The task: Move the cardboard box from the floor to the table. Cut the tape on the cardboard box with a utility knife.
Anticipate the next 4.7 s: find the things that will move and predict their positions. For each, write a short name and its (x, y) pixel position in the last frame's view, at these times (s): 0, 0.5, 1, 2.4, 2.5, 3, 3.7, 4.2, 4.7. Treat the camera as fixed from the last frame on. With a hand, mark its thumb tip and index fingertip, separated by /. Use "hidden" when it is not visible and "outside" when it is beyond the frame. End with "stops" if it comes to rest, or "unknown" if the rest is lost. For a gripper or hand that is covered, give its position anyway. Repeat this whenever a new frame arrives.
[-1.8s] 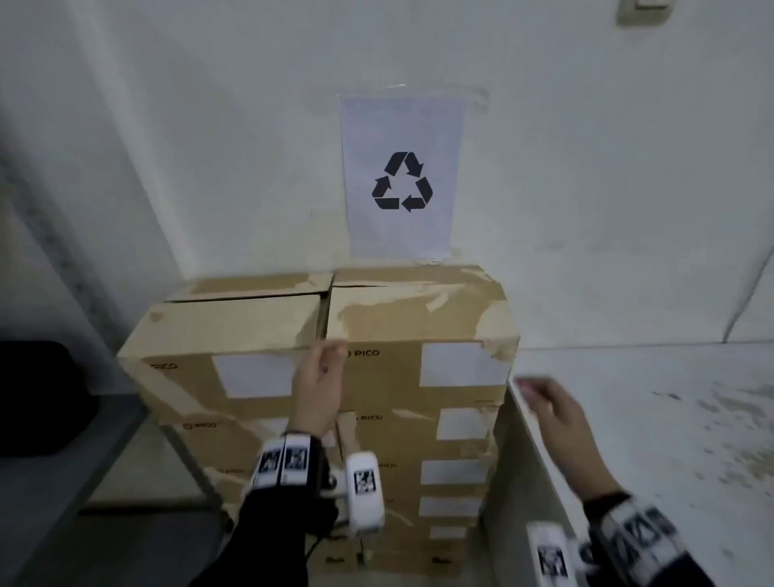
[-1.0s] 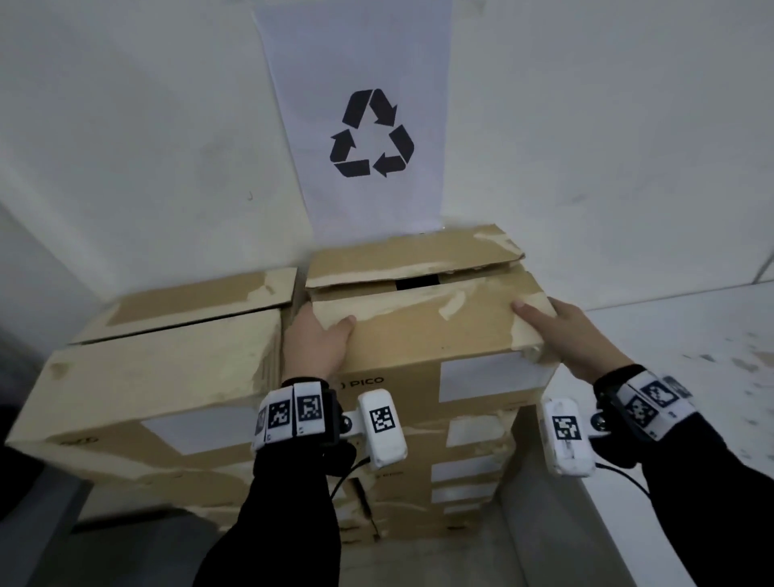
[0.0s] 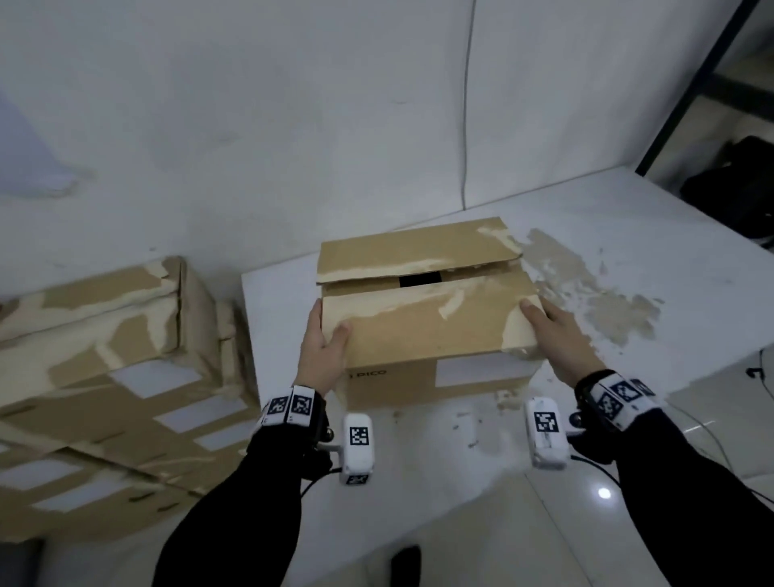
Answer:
brown cardboard box: (426, 312) (438, 289) (476, 276) (463, 275) (454, 282) (435, 305) (407, 314) stops
blue utility knife: (554, 330) (554, 330) (554, 330) (554, 330) (554, 330) (555, 304) (375, 253) (362, 245) (369, 250)
left hand: (345, 320)/(331, 296) (351, 253)/(329, 251) (460, 313)/(425, 287) (441, 299)/(390, 286) (428, 307)/(376, 296) (418, 359)/(379, 352) (416, 322)/(367, 282) stops
right hand: (522, 297)/(516, 298) (545, 282)/(533, 290) (545, 264)/(545, 274) (505, 326)/(481, 300) (550, 302)/(537, 288) (571, 313)/(574, 308) (394, 255)/(386, 254) (377, 241)/(372, 243) (384, 241)/(379, 249)

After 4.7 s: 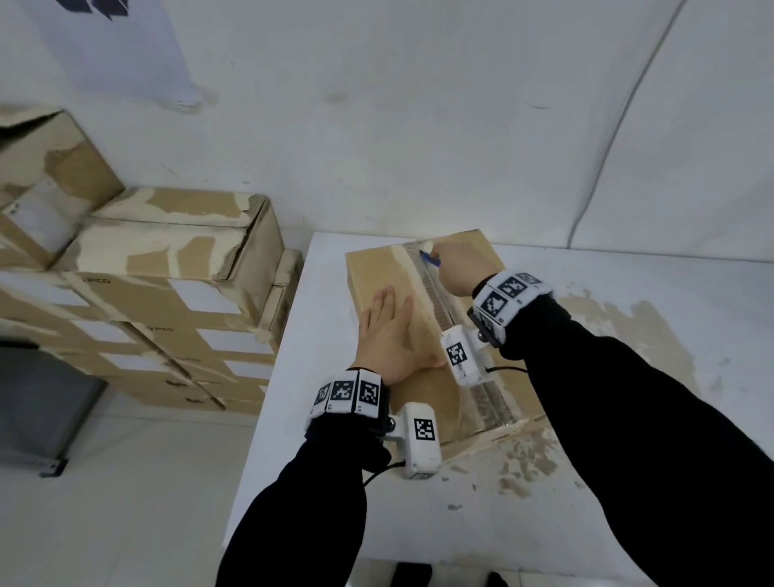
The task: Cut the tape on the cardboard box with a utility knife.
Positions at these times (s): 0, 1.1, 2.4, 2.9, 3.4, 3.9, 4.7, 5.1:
brown cardboard box: (438, 339) (455, 341) (482, 358) (479, 356) (484, 361) (485, 355) (485, 350) (491, 348)
blue utility knife: (431, 258) (529, 422) (595, 488) (587, 488) (598, 503) (590, 509) (593, 464) (595, 452)
left hand: (444, 357)/(408, 289) (438, 351)/(409, 292) (444, 432)/(488, 385) (444, 433)/(484, 389) (440, 438)/(483, 388) (452, 435)/(490, 381) (515, 377)/(514, 387) (520, 376)/(522, 384)
right hand: (446, 257)/(439, 262) (543, 421)/(513, 400) (568, 470)/(540, 440) (558, 467)/(529, 439) (568, 478)/(538, 451) (564, 486)/(534, 457) (578, 486)/(554, 437) (586, 499)/(563, 441)

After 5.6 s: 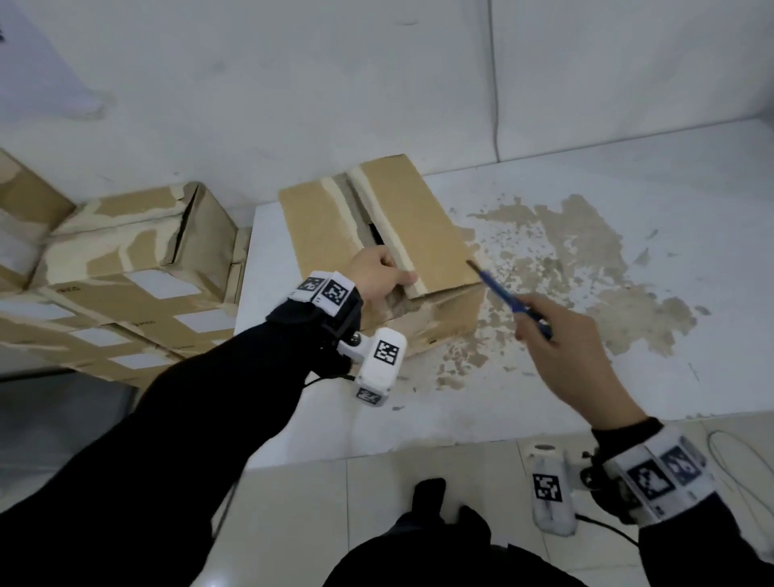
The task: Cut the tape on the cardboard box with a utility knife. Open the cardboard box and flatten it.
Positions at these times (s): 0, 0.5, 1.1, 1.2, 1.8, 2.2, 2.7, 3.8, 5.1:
brown cardboard box: (385, 252) (390, 244) (363, 270) (366, 271) (380, 273) (377, 263) (382, 261) (374, 288) (378, 261)
blue utility knife: (508, 298) (499, 232) (483, 274) (479, 278) (511, 292) (479, 287) (593, 265) (588, 319) (588, 319)
left hand: (416, 272)/(391, 269) (329, 241)/(328, 215) (430, 270)/(408, 267) (427, 267)/(406, 268) (424, 251)/(412, 272) (431, 246)/(432, 263) (434, 240)/(436, 260) (369, 360)/(362, 333) (279, 276)/(276, 238)
right hand: (517, 309)/(503, 306) (508, 251)/(496, 259) (498, 279)/(478, 268) (494, 276)/(477, 272) (519, 295)/(501, 282) (510, 313)/(489, 296) (602, 284)/(591, 256) (447, 210)/(479, 220) (478, 301)/(479, 284)

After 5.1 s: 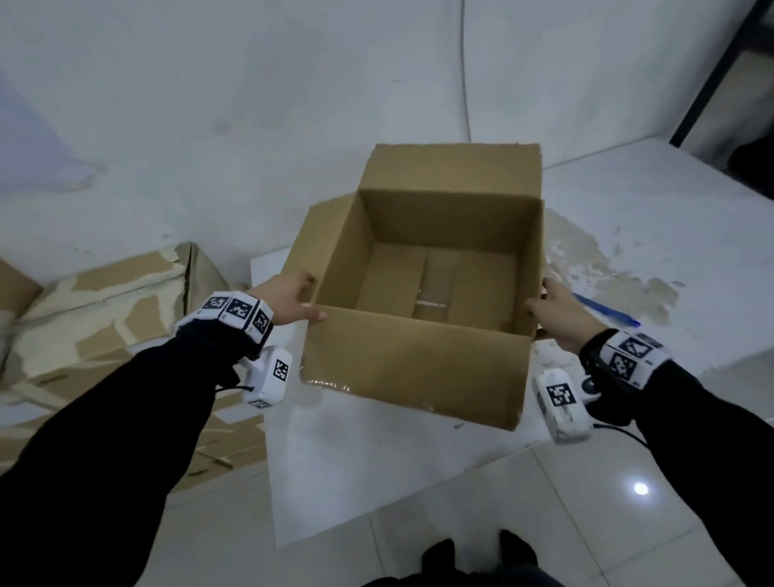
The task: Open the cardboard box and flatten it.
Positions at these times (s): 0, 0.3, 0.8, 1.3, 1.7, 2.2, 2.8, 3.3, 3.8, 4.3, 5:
brown cardboard box: (423, 281) (436, 258) (412, 279) (398, 292) (379, 303) (357, 296) (365, 319) (384, 308) (410, 343) (429, 355) (441, 374)
left hand: (325, 313)/(309, 278) (447, 243)/(416, 166) (532, 227)/(499, 192) (456, 314)/(430, 260) (464, 215)/(442, 206) (538, 277)/(472, 241) (527, 331)/(472, 265) (504, 289)/(466, 237) (473, 338)/(456, 283) (443, 361)/(406, 328) (428, 284)/(415, 263)
right hand: (526, 300)/(520, 286) (514, 328)/(548, 291) (481, 363)/(509, 332) (594, 219)/(550, 217) (477, 261)/(459, 213) (557, 239)/(555, 248) (475, 229)/(479, 211) (575, 211)/(540, 216) (548, 313)/(532, 298) (510, 341)/(505, 315) (428, 278)/(421, 262)

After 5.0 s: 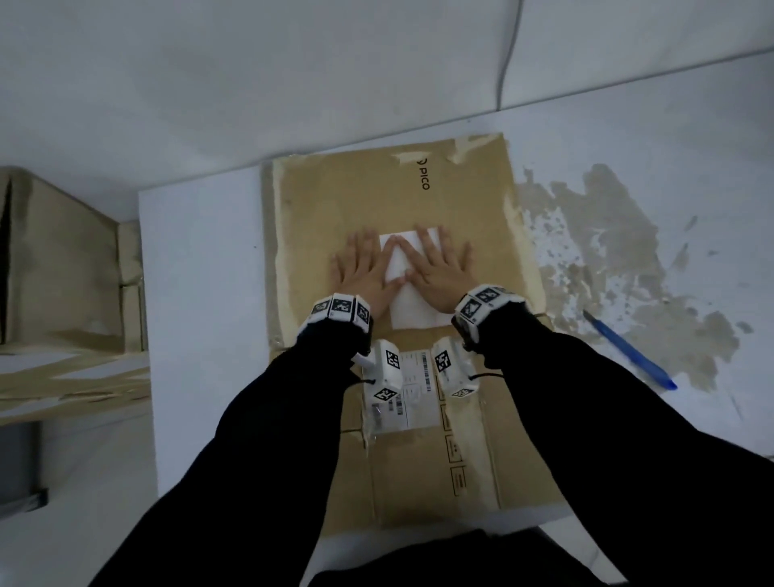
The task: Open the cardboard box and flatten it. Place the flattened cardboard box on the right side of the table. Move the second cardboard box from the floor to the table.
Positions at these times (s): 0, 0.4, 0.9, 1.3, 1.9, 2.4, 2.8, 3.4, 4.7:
brown cardboard box: (411, 327) (424, 351) (605, 292) outside outside (769, 215) stops
left hand: (405, 276)/(390, 235) (319, 335)/(271, 339) (472, 262)/(463, 275) (709, 190)/(707, 193) (764, 249)/(709, 186) (750, 342)/(733, 337) outside outside outside
right hand: (405, 269)/(399, 238) (535, 312)/(554, 306) outside outside outside outside (650, 549)/(648, 549) (375, 577)/(379, 584) outside

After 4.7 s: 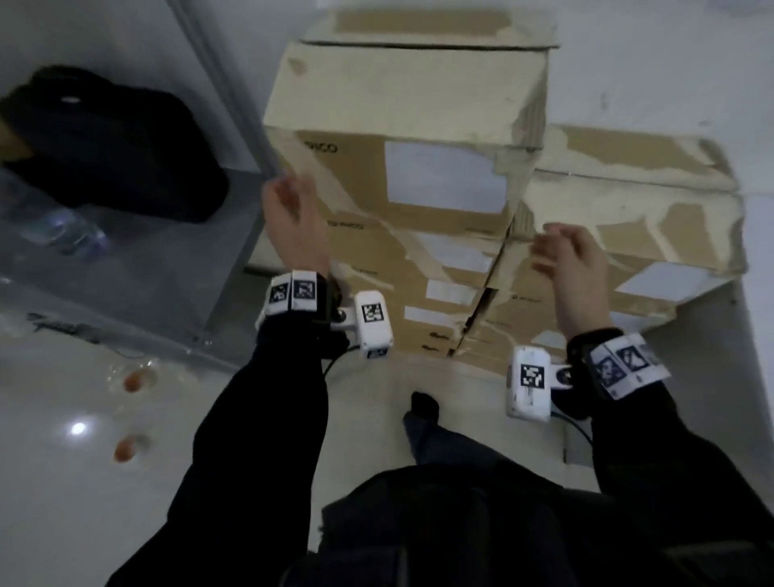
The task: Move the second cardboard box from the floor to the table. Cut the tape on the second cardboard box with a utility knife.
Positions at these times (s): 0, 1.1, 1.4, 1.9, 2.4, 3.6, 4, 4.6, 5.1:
cardboard box with pale peeled top: (405, 133) (540, 150) outside outside outside outside outside outside outside
left hand: (303, 184)/(303, 194) (378, 130)/(372, 122) (744, 239)/(747, 207) outside outside outside outside outside outside
right hand: (554, 230)/(545, 232) (735, 254)/(709, 220) outside outside outside outside outside outside outside

